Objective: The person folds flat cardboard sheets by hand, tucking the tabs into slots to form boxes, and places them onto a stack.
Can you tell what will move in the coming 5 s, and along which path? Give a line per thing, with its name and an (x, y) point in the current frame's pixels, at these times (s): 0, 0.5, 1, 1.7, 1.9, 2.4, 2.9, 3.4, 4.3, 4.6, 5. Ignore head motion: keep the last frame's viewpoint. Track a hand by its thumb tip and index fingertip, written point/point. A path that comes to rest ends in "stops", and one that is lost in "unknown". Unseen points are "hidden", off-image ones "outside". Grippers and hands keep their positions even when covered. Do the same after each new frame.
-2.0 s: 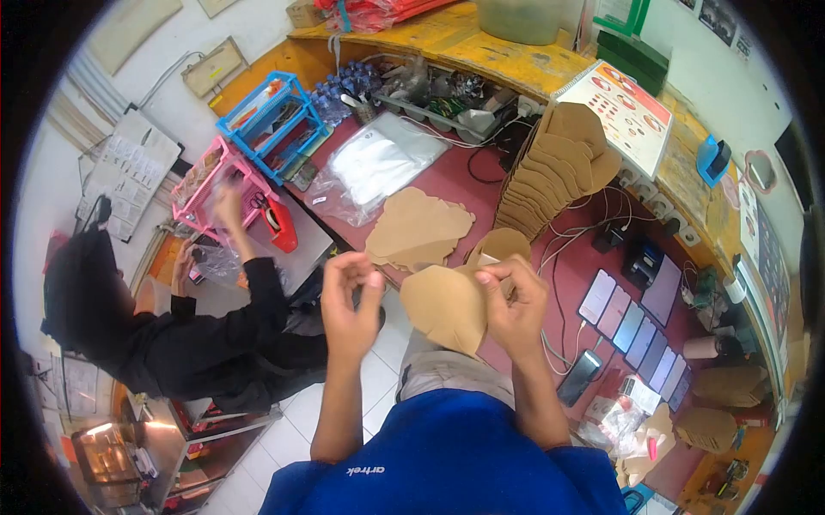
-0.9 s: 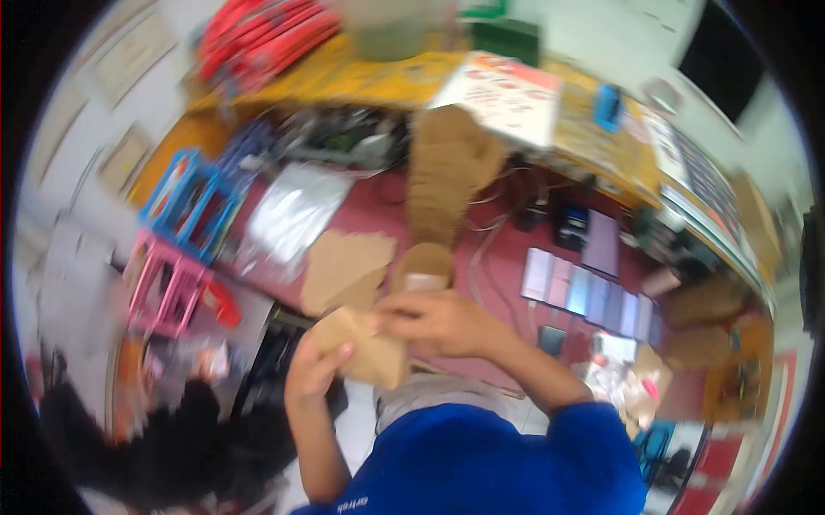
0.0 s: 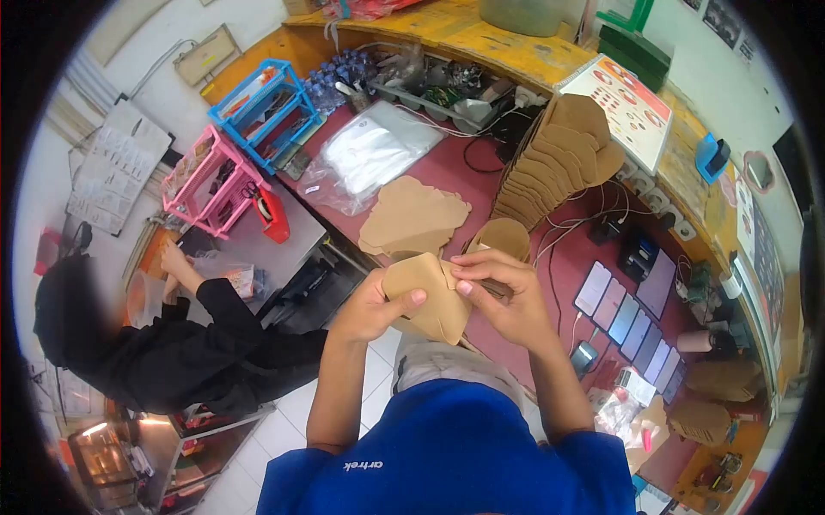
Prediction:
brown folded cardboard box: (429, 296) (418, 297) (416, 289) (440, 290) (438, 291) (437, 291) (440, 289) (439, 292) (450, 290) (446, 294) (442, 291)
left hand: (424, 292)/(435, 273) (413, 294)/(427, 273) (412, 289)/(422, 270) (435, 287)/(445, 266) (430, 284)/(441, 264) (428, 289)/(443, 269) (430, 294)/(443, 263) (434, 290)/(446, 259) (442, 285)/(456, 266) stops
right hand: (462, 284)/(456, 274) (450, 276)/(443, 264) (447, 270)/(440, 259) (464, 263)/(456, 251) (463, 265)/(454, 255) (461, 261)/(455, 251) (464, 258)/(459, 247) (467, 265)/(463, 253) (477, 258)/(472, 253) (468, 268)/(468, 260) (465, 265)/(465, 257)

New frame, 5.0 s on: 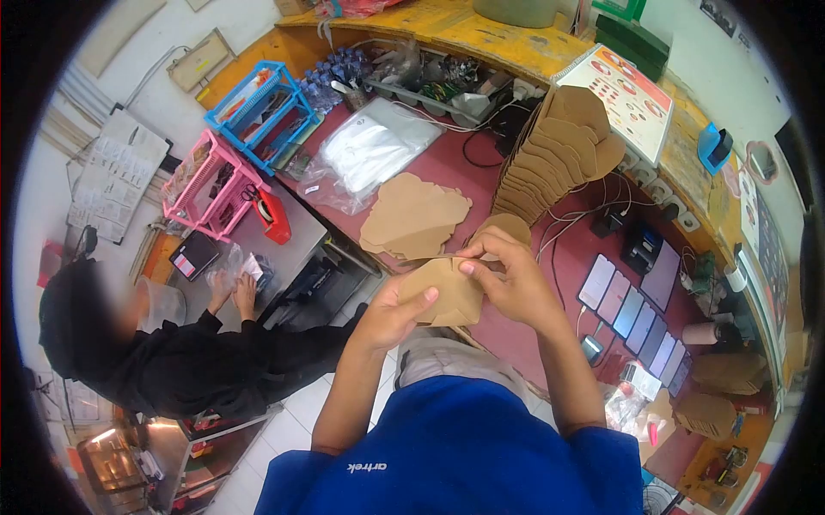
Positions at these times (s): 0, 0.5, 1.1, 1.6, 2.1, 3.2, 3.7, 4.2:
brown folded cardboard box: (441, 291) (444, 288) (438, 282) (426, 258) (434, 272) (510, 271) (515, 236) (516, 245)
left hand: (434, 286)/(450, 268) (437, 283)/(451, 259) (450, 278)/(450, 257) (440, 317)/(446, 279) (440, 333)/(449, 316) (471, 302)/(481, 217) (479, 228)/(477, 215) (475, 232)/(476, 215)
right hand: (463, 265)/(463, 257) (464, 264)/(467, 255) (462, 262)/(464, 248) (462, 301)/(453, 285) (464, 317)/(477, 247) (495, 316)/(528, 253) (499, 262)/(531, 225) (509, 287)/(529, 229)

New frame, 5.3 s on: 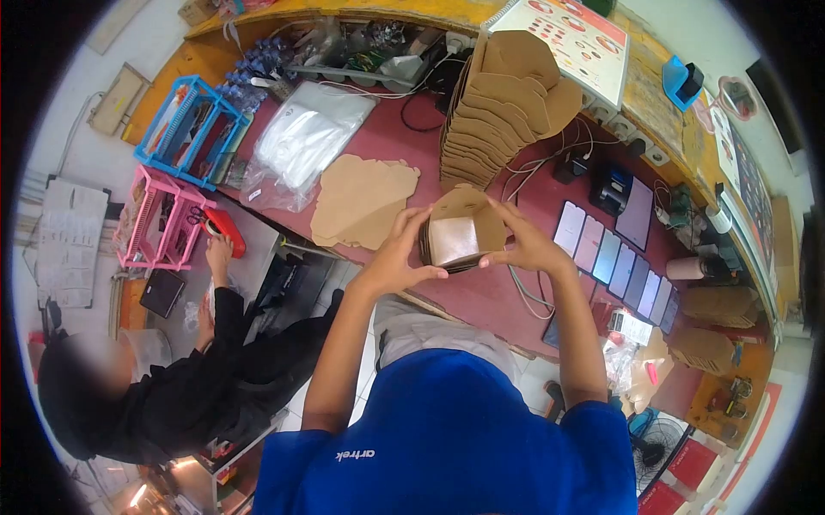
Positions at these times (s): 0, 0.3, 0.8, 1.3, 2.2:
left hand: (445, 272)/(430, 203) (436, 228)/(422, 192) (438, 229)/(428, 203) (409, 235)/(427, 234) (373, 238)/(373, 221)
right hand: (483, 265)/(487, 193) (481, 221)/(483, 189) (486, 214)/(485, 192) (498, 235)/(486, 230) (429, 287)/(433, 288)

